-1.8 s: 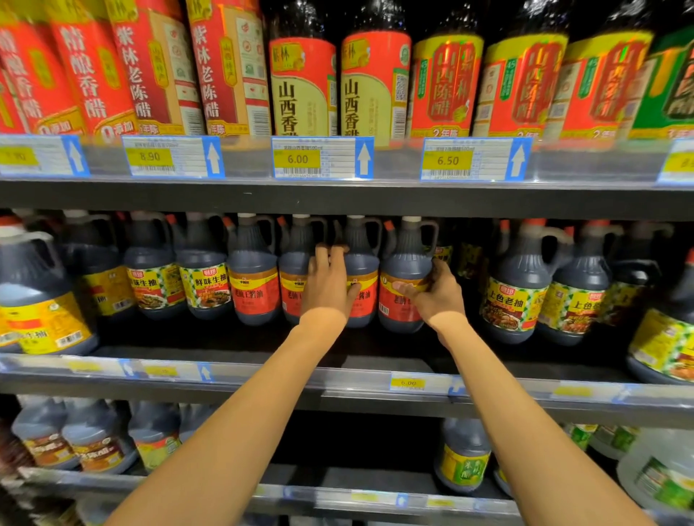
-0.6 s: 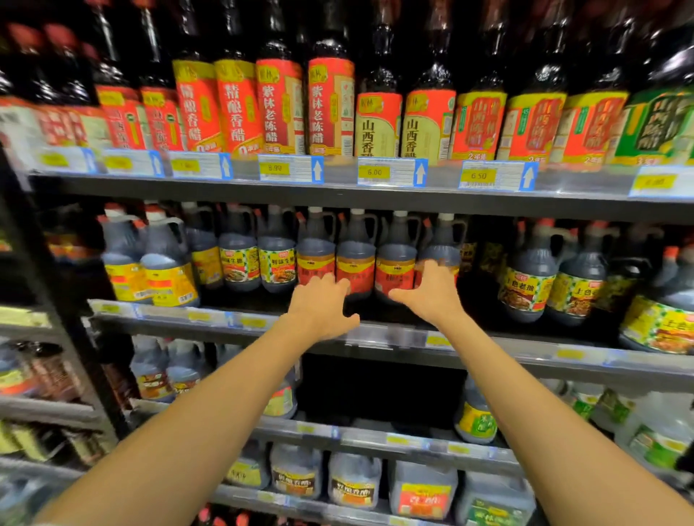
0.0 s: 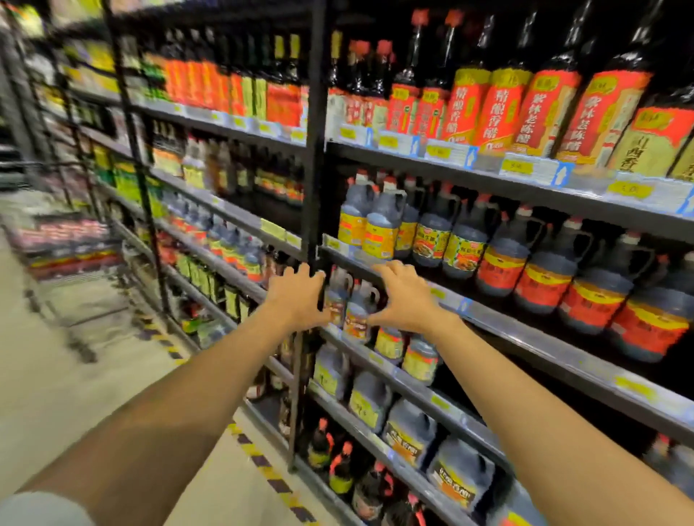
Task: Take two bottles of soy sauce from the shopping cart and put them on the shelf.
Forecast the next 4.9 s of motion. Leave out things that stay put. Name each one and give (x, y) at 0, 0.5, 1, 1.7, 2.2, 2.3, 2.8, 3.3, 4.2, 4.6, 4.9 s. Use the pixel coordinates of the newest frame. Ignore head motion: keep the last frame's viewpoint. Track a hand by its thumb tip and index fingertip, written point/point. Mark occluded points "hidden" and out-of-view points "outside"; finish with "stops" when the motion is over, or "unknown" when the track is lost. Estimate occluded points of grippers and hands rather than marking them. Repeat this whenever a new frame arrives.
left hand: (333, 314)/(318, 278) (222, 313)/(198, 278) (160, 312)/(134, 284) (45, 261)/(22, 242) (23, 225)/(5, 211) (21, 219)/(5, 205) (5, 209)/outside (10, 207)/(10, 197) (29, 238)/(34, 236) (36, 249)/(44, 251) (49, 247)/(54, 246)
right hand: (363, 317)/(375, 265) (253, 321)/(252, 272) (207, 308)/(198, 268) (83, 262)/(80, 234) (58, 230)/(60, 206) (53, 226)/(57, 204) (43, 214)/(51, 200) (39, 210)/(53, 201) (51, 240)/(58, 238) (56, 244)/(59, 245) (61, 244)/(67, 249)

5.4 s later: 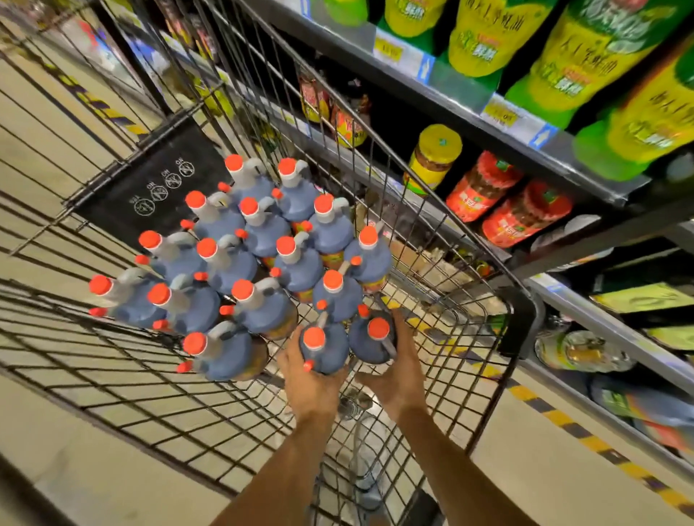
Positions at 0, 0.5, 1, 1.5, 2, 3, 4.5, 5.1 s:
red-capped soy sauce jug: (323, 347) (322, 347) (325, 342) (367, 469) hidden hidden hidden hidden
red-capped soy sauce jug: (373, 336) (374, 331) (397, 332) outside hidden hidden hidden hidden
left hand: (352, 368)/(311, 333) (349, 363)/(313, 334) (372, 378)/(317, 339) outside/(405, 511) unknown
right hand: (351, 360)/(385, 311) (357, 344)/(381, 314) (373, 362)/(411, 322) outside unknown

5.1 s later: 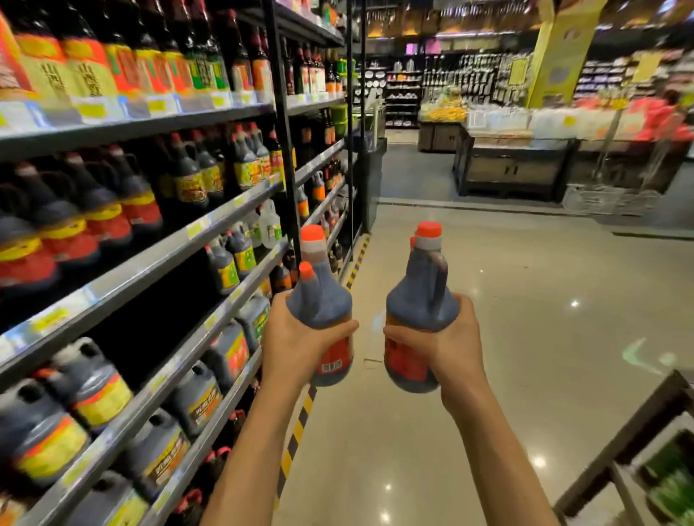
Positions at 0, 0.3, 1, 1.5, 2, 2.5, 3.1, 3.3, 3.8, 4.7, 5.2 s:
red-capped soy sauce jug: (321, 307) (294, 255) (147, 228) (65, 217) (49, 244) (49, 249) (49, 245) (50, 242) stops
red-capped soy sauce jug: (420, 309) (357, 251) (216, 209) (145, 190) (124, 199) (105, 220) (106, 221) stops
left hand: (355, 323)/(319, 300) (324, 262)/(286, 249) (184, 225)/(128, 221) (112, 225)/(50, 218) (89, 240)/(55, 252) (89, 239)/(2, 240) (97, 231)/(23, 259) (101, 241)/(34, 260) (126, 246)/(45, 241) (88, 339)/outside outside
right hand: (386, 329)/(419, 301) (334, 270)/(359, 247) (207, 228)/(214, 210) (130, 214)/(146, 185) (106, 220)/(124, 188) (92, 234)/(97, 216) (93, 237)/(101, 224) (99, 236)/(116, 209) (142, 238)/(137, 207) (124, 311)/(59, 274) outside

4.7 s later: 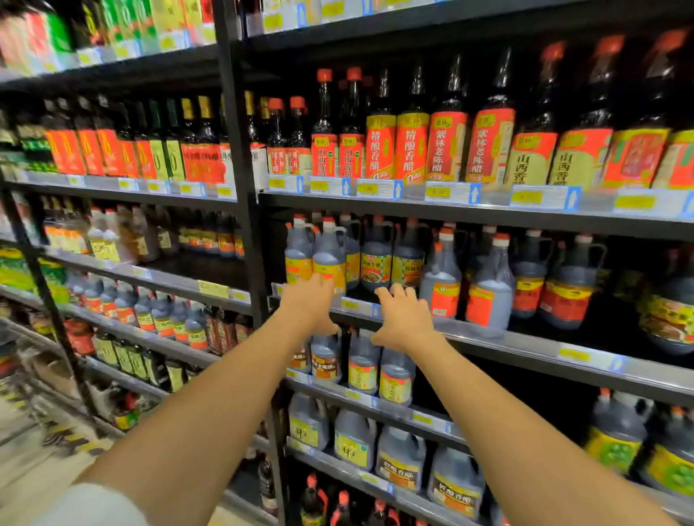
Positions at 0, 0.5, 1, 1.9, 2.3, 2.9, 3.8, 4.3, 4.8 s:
left hand: (339, 328)/(329, 286) (201, 337)/(196, 296) (83, 343)/(70, 305) outside outside outside outside outside outside
right hand: (372, 336)/(379, 290) (234, 336)/(244, 291) (109, 334)/(117, 300) outside outside outside outside outside outside

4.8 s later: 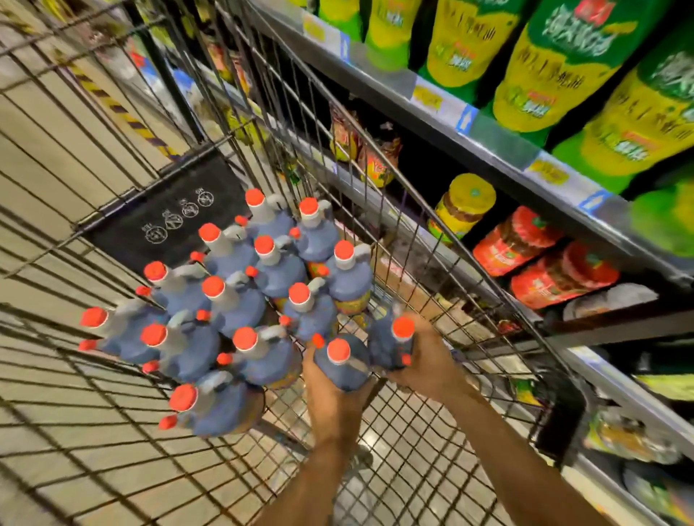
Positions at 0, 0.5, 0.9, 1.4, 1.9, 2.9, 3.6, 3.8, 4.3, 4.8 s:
red-capped soy sauce jug: (393, 341) (396, 348) (460, 370) hidden hidden hidden hidden hidden hidden hidden
left hand: (360, 376)/(341, 356) (369, 384)/(331, 349) (398, 449)/(348, 363) unknown
right hand: (387, 367)/(396, 328) (371, 378)/(399, 334) (408, 410)/(461, 352) unknown

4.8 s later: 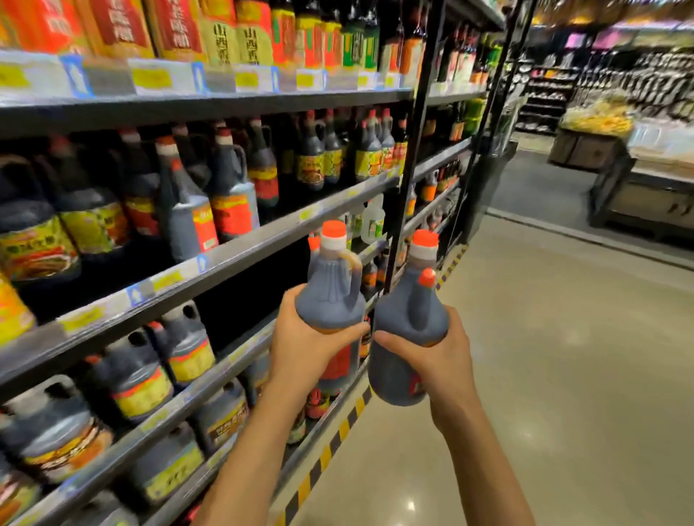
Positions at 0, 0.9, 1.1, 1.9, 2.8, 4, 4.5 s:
red-capped soy sauce jug: (332, 304) (305, 178) (295, 162) (275, 169) (261, 173) (262, 178) (262, 178)
red-capped soy sauce jug: (410, 318) (364, 183) (355, 164) (325, 148) (298, 166) stops
left hand: (363, 327)/(324, 290) (329, 190)/(300, 165) (320, 175)/(287, 150) (298, 179)/(255, 160) (281, 182)/(242, 159) (285, 193)/(270, 169) (297, 210)/(270, 193)
right hand: (376, 338)/(412, 307) (353, 197)/(355, 179) (345, 176)/(348, 157) (312, 161)/(319, 143) (291, 178)/(290, 168) (291, 192)/(303, 170) (317, 207)/(304, 175)

